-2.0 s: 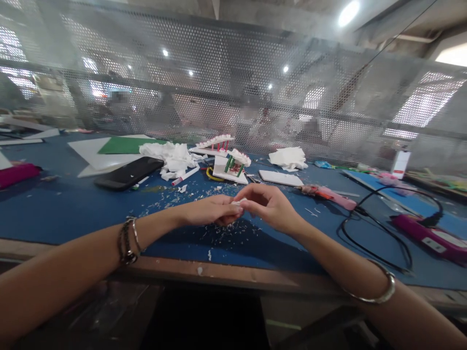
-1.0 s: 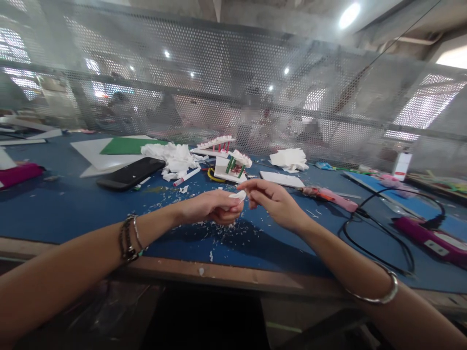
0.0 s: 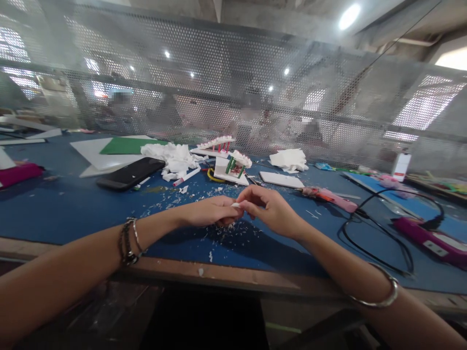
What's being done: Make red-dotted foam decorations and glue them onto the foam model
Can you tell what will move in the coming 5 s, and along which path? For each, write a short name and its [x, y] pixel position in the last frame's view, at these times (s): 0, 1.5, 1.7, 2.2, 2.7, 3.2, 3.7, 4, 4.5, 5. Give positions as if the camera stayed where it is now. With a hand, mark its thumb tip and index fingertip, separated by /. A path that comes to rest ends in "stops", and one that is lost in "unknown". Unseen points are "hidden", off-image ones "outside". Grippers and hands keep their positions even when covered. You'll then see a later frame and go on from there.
left hand: [247, 211]/[230, 220] [246, 214]/[226, 220] [246, 214]/[226, 219] [245, 215]/[225, 217] [243, 221]/[222, 221] [246, 213]/[224, 222] [248, 208]/[226, 221] [248, 209]/[227, 222] [249, 205]/[232, 220] [248, 202]/[242, 219]
right hand: [239, 205]/[239, 206] [239, 208]/[240, 207] [239, 210]/[237, 208] [240, 212]/[234, 204] [239, 216]/[233, 208] [238, 218]/[234, 210] [240, 216]/[237, 211] [240, 215]/[236, 209] [245, 209]/[235, 192] [242, 201]/[240, 201]

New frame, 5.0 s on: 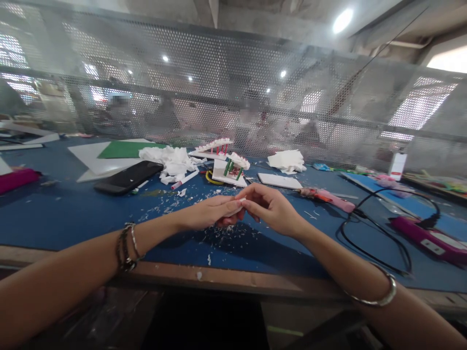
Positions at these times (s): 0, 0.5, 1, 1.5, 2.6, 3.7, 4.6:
left hand: [246, 204]/[239, 221] [244, 203]/[237, 220] [245, 202]/[236, 218] [245, 204]/[227, 217] [249, 208]/[232, 221] [246, 200]/[239, 216] [242, 199]/[228, 212]

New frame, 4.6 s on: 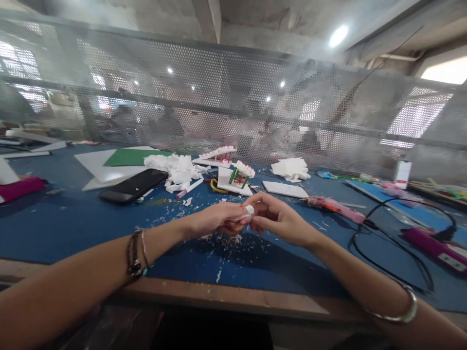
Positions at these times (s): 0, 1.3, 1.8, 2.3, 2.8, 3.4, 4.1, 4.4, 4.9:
small white foam piece: [250, 210] [248, 215] [249, 217] [248, 216] [248, 218] [248, 221] [245, 220] [245, 218] [242, 205]
left hand: [252, 210]/[238, 224] [249, 218]/[230, 224] [252, 219]/[233, 225] [243, 225]/[243, 229] [252, 223]/[257, 226] [253, 225]/[253, 233] [252, 223]/[243, 235] [249, 223]/[241, 237] [240, 210]/[244, 220]
right hand: [250, 220]/[245, 211] [246, 223]/[246, 218] [247, 225]/[248, 219] [249, 222]/[247, 216] [246, 225]/[246, 219] [245, 223]/[253, 225] [251, 212]/[254, 218] [209, 181]/[209, 185] [192, 189]/[190, 183]

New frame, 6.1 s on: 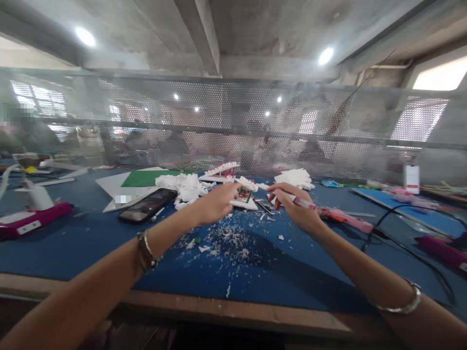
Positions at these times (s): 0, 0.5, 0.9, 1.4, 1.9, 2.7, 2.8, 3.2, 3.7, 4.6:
small white foam piece: hidden [241, 205] [244, 208] [246, 213] [246, 218] [247, 227] [246, 225] [245, 221] [244, 224] [246, 226]
white marker with red tip: [287, 196] [292, 192] [290, 204] [294, 208] [282, 208] [273, 203] [273, 203] [278, 201] [279, 206] [288, 206]
left hand: [232, 202]/[243, 188] [244, 208]/[241, 216] [247, 211]/[246, 220] [249, 217]/[247, 225] [248, 223]/[246, 233] [246, 231]/[245, 239] [245, 229]/[245, 238] [245, 223]/[241, 234] [245, 225]/[241, 236] [244, 228]/[241, 237]
right hand: [275, 191]/[267, 195] [293, 185]/[277, 185] [289, 190]/[272, 201] [289, 194]/[272, 204] [279, 197]/[267, 210] [269, 200]/[260, 215] [267, 201]/[259, 214] [269, 202]/[261, 210] [270, 208]/[259, 215] [273, 211]/[262, 217]

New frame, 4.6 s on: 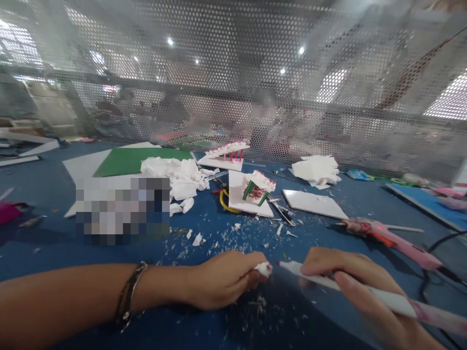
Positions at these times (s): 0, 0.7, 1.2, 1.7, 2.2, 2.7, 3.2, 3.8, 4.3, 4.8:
small white foam piece: [263, 268] [262, 263] [261, 258] [260, 254] [259, 251] [259, 251] [260, 253] [242, 211] hidden hidden
white marker with red tip: [369, 294] [361, 299] [357, 302] [341, 319] [339, 327] [339, 334] [339, 338] [340, 319] [335, 310] [330, 309]
left hand: [261, 273]/[256, 286] [262, 265]/[255, 286] [268, 259]/[256, 280] [268, 253]/[257, 277] [269, 253]/[257, 273] [268, 254]/[255, 274] [270, 256]/[256, 278] [233, 230]/[237, 225] [161, 201]/[154, 180] [166, 187]/[150, 171]
right hand: [322, 273]/[301, 283] [319, 281]/[296, 281] [316, 277]/[290, 273] [308, 290]/[279, 279] [310, 291]/[281, 277] [309, 297]/[278, 282] [307, 296]/[279, 280] [317, 279]/[288, 271] [312, 273]/[286, 267] [309, 274]/[284, 270]

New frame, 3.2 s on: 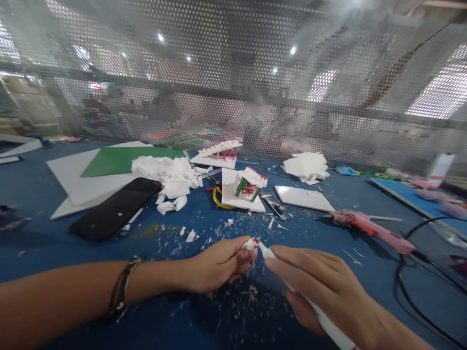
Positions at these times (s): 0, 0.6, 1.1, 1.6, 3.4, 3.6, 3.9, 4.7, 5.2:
small white foam piece: [250, 244] [234, 206] hidden hidden [237, 224] [235, 223] [235, 220] [235, 223] [238, 231]
white marker with red tip: [320, 313] [320, 297] [317, 290] [313, 290] hidden hidden hidden [291, 259] [292, 258]
left hand: [260, 246]/[247, 268] [225, 224]/[229, 220] [153, 199]/[146, 179] [158, 185]/[141, 170] [239, 225]/[241, 236] [238, 222]/[241, 235] [237, 221]/[240, 232] [238, 225]/[234, 239] [239, 234]/[239, 246]
right hand: [293, 280]/[267, 267] [302, 263]/[276, 258] [297, 259]/[274, 255] [295, 260]/[273, 258] unknown

